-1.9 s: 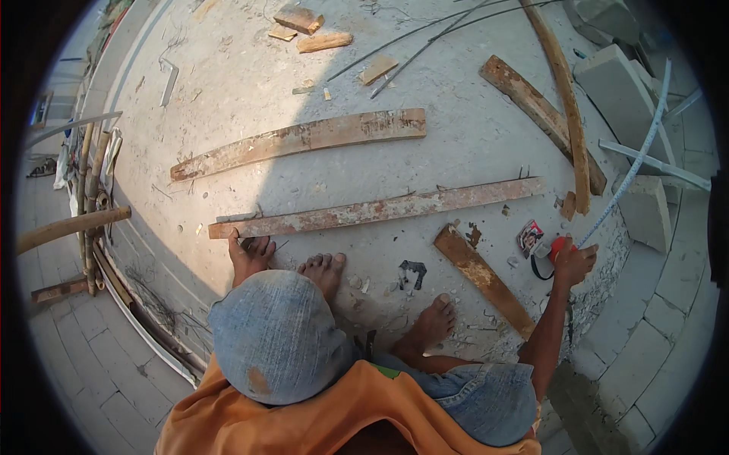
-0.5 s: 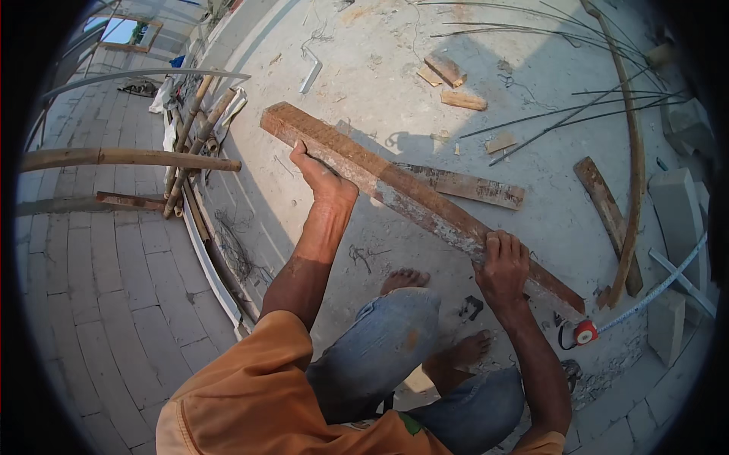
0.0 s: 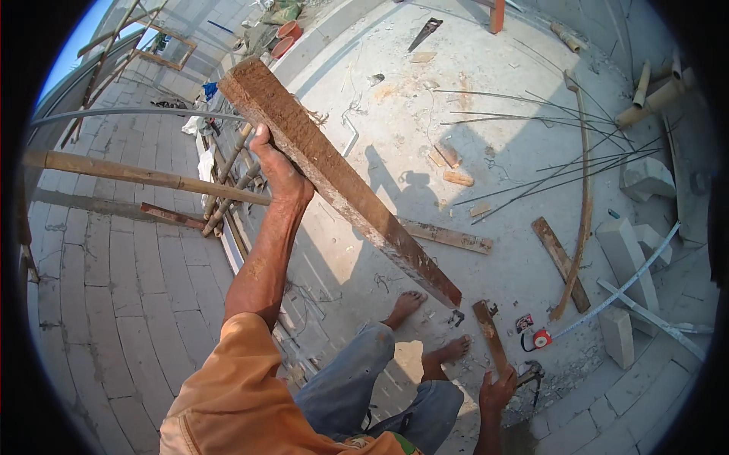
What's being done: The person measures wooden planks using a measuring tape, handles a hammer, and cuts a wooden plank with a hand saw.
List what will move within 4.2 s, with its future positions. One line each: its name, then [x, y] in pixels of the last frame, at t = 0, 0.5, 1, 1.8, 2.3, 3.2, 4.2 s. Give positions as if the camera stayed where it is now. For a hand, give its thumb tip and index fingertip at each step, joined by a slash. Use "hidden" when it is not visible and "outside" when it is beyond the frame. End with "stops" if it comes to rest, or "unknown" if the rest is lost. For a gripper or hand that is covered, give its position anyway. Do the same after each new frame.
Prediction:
long reddish plank with cement stains: [359, 205] [290, 145] [300, 134] [312, 85] [318, 71] [365, 56] [337, 54]
hand saw: [425, 33] [425, 33] [425, 33] [425, 33] [425, 33] [427, 38] outside
left hand: [258, 125]/[289, 105] [261, 68]/[290, 69] [322, 86]/[330, 101] [327, 61]/[335, 74] [330, 57]/[336, 67] [371, 52]/[377, 70] [301, 73]/[325, 84]
right hand: [488, 374]/[509, 364] [487, 404]/[499, 401] [480, 364]/[488, 368] [494, 169]/[503, 173] [473, 79]/[483, 81] [447, 24]/[442, 24] outside

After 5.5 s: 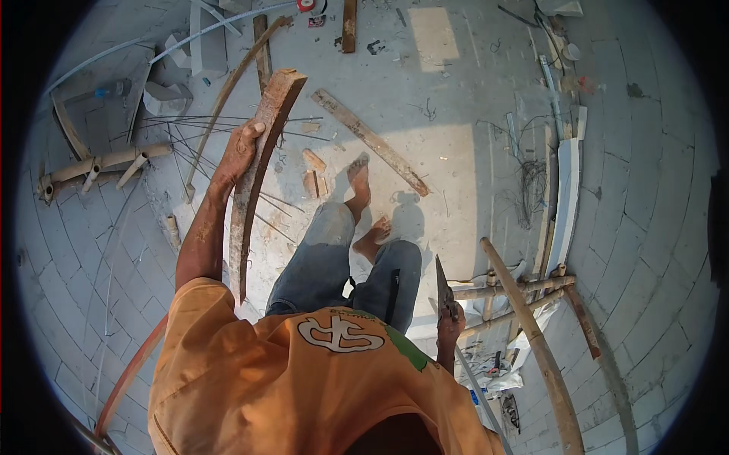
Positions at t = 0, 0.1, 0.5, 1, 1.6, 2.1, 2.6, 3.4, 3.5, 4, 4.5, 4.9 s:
long reddish plank with cement stains: [247, 188] [242, 173] [250, 160] [344, 56] [356, 33] [348, 38] [358, 44] [364, 43] [365, 45] [375, 56] stops
hand saw: [444, 290] [452, 278] [509, 241] [541, 139] [496, 8] outside [345, 9] [340, 19] [341, 20] [344, 26] stops
left hand: [262, 123]/[271, 132] [250, 122]/[260, 134] [245, 134]/[255, 146] [328, 56]/[330, 82] [348, 18]/[356, 32] [337, 23]/[338, 32] [344, 32]/[342, 44] [361, 41]/[345, 51] [363, 44]/[348, 54] [365, 44]/[355, 55] stops
right hand: [444, 309]/[446, 307] [454, 296]/[456, 295] [511, 259]/[516, 252] [557, 147]/[558, 140] outside outside outside [371, 4]/[358, 0] [371, 5]/[358, 1] [369, 11]/[357, 8] stops

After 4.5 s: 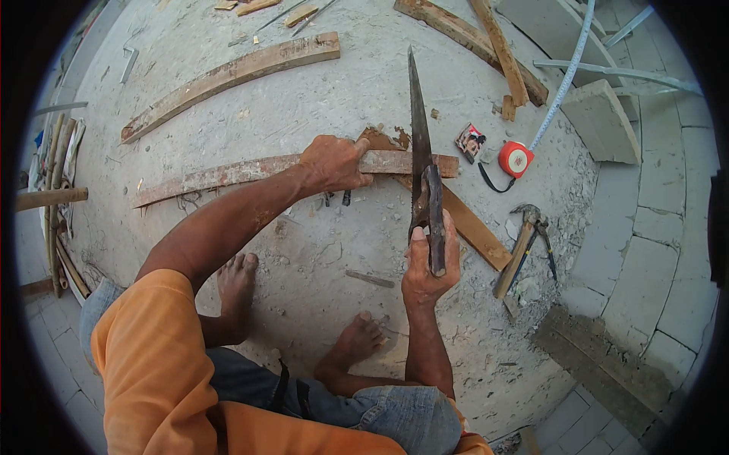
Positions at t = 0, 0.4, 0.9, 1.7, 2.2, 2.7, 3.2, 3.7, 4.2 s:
long reddish plank with cement stains: [287, 167] [285, 168] [296, 168] [302, 165] [299, 156] stops
brown plank with nails: [224, 76] [224, 76] [224, 76] [224, 76] [224, 76] [235, 76] outside [323, 31] [317, 28]
hand saw: [423, 157] [422, 155] [424, 194] [424, 235] [477, 241] [480, 237] [514, 255] [511, 264] [518, 267]
left hand: [365, 182]/[358, 148] [367, 181]/[360, 150] [367, 182]/[361, 152] [367, 176]/[362, 144] [325, 111]/[314, 80] [228, 91]/[233, 60] [315, 6]/outside [325, 46]/[331, 24] [324, 42]/[334, 18]
right hand: [420, 234]/[444, 214] [422, 227]/[445, 207] [414, 276]/[436, 257] [415, 324]/[441, 305] [452, 321]/[472, 309] [457, 312]/[480, 303] [479, 320]/[502, 312] [478, 327]/[501, 321] [484, 329]/[507, 325]

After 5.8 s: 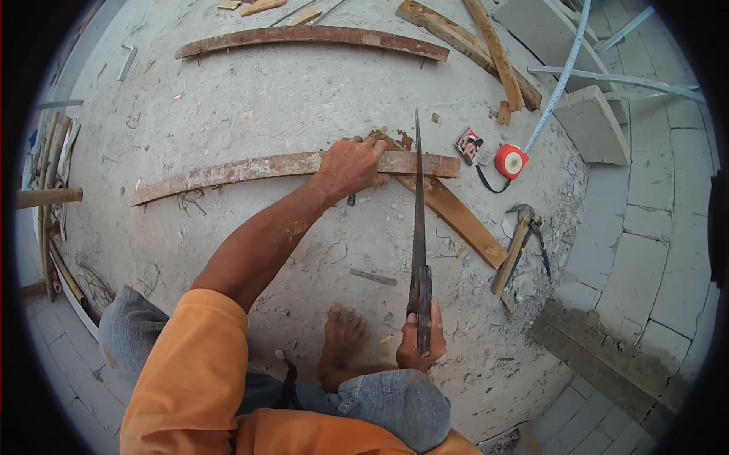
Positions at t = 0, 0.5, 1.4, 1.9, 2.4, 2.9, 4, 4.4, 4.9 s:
long reddish plank with cement stains: [294, 165] [293, 156] [293, 156] [298, 154] [288, 150] [290, 155] [269, 166] [268, 157] [266, 157]
hand saw: [419, 239] [421, 210] [417, 192] [416, 226] [409, 214] [412, 174] [425, 189] [445, 190] [441, 189]
left hand: [382, 182]/[376, 151] [382, 168]/[377, 134] [376, 171]/[370, 138] [374, 165]/[365, 136] [362, 152]/[350, 125] [369, 166]/[358, 137] [367, 161]/[363, 136] [365, 154]/[353, 126] [370, 153]/[356, 128]
right hand: [417, 310]/[437, 291] [419, 293]/[437, 274] [419, 268]/[436, 246] [415, 289]/[431, 270] [410, 284]/[430, 260] [415, 244]/[434, 221] [431, 268]/[451, 246] [441, 266]/[461, 246] [437, 268]/[458, 247]

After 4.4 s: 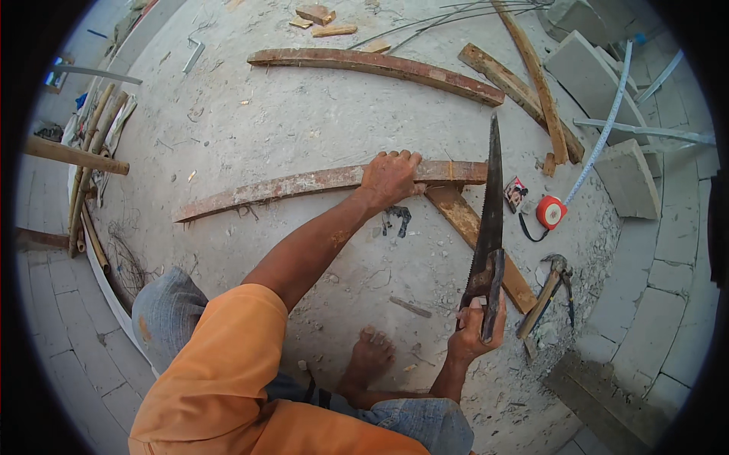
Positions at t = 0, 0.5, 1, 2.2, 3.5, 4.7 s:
long reddish plank with cement stains: [336, 180] [335, 179] [343, 177] [340, 175] [345, 179] [348, 190]
hand saw: [490, 233] [486, 233] [490, 236] [461, 199] [455, 214] [478, 291]
left hand: [420, 191]/[412, 163] [424, 191]/[415, 165] [421, 191]/[414, 163] [421, 190]/[411, 164] [417, 193]/[409, 166] [400, 196]/[406, 162]
right hand: [477, 303]/[498, 287] [473, 305]/[494, 288] [472, 306]/[493, 290] [457, 268]/[473, 250] [448, 280]/[466, 262] [457, 355]/[448, 357]

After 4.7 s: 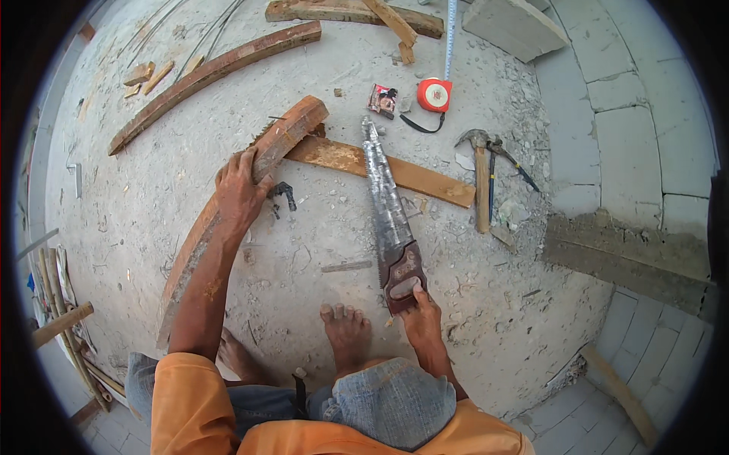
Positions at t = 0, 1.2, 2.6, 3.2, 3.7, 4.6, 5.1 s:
long reddish plank with cement stains: [219, 205] [232, 214] [66, 256] [79, 251] [93, 259] [96, 261] [78, 256]
hand saw: [388, 216] [362, 202] stops
claw hammer: [482, 180] [490, 175] [263, 194] [236, 183] [246, 181] [219, 154] [221, 187]
left hand: [266, 177]/[251, 146] [166, 322]/[189, 314] unknown
right hand: [422, 285]/[415, 292] [491, 148]/[490, 158] [250, 203]/[257, 178] [224, 182]/[234, 174] [228, 178]/[241, 168] [209, 167]/[224, 158] [229, 201]/[235, 192]

